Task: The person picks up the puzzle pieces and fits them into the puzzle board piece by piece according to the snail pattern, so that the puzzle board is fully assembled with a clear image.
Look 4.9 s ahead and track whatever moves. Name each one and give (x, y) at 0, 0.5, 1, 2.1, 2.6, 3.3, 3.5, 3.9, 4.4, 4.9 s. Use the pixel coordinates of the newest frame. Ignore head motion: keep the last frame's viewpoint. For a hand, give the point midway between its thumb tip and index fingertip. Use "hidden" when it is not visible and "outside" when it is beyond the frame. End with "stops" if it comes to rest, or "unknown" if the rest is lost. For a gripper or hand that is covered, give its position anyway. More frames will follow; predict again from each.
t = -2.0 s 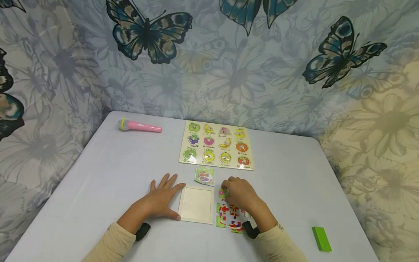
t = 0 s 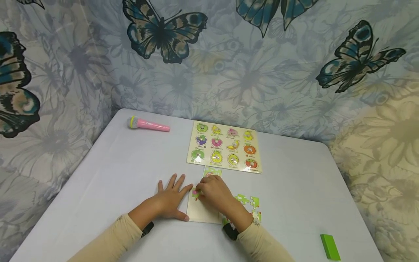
green edge puzzle piece with red tab: hidden hidden (242, 199) (210, 193) (205, 193) stops
right hand: (203, 195) (231, 193) (248, 200) (219, 195) (211, 196) (211, 195) (212, 196) (215, 195) (258, 201) (262, 204)

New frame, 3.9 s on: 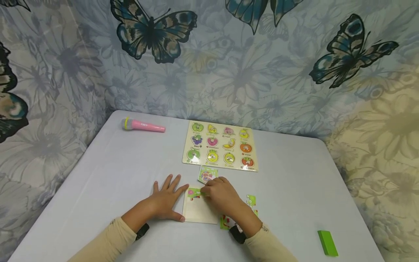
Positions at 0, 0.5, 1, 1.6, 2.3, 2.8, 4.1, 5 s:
green corner puzzle piece with white clouds: (251, 200) (251, 198) (252, 200) (248, 199) (211, 196) stops
right hand: (210, 195) (254, 199) (258, 202) (255, 201) (218, 197) (217, 196) (232, 210) (232, 210)

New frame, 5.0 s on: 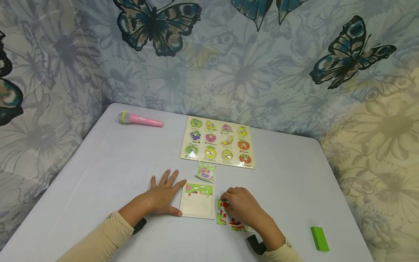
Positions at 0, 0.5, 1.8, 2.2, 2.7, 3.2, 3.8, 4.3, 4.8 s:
green edge puzzle piece with red shell: (223, 206) (201, 197) (190, 198) stops
red snail shell center puzzle piece: hidden hidden hidden (234, 207) (235, 207) (234, 205) (200, 199) stops
right hand: (229, 206) (208, 198) (212, 197) (239, 204) (242, 207) (240, 207) (209, 201) stops

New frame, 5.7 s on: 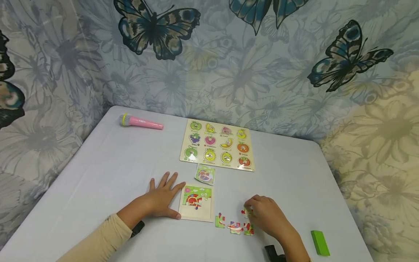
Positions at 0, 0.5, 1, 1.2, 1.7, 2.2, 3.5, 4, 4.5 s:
edge puzzle piece with pale snail face: (248, 212) (248, 212) (241, 208) (228, 204) (206, 201) stops
green corner puzzle piece with snail tail: (220, 221) (220, 221) (220, 221) (220, 221) (220, 221) (220, 221) (220, 220) (194, 211) (186, 209)
right hand: (255, 213) (256, 215) (248, 210) (236, 207) (212, 205) (211, 205) (226, 224) (202, 214) (193, 210)

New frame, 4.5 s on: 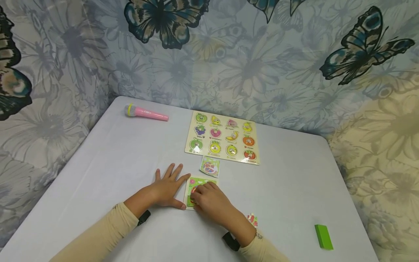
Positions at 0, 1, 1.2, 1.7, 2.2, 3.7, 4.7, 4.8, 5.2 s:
edge puzzle piece with red and purple shell: hidden hidden (239, 220) (239, 219) (231, 214) (200, 202) stops
right hand: (198, 203) (235, 215) (244, 222) (246, 222) (239, 215) (206, 208) (261, 223) stops

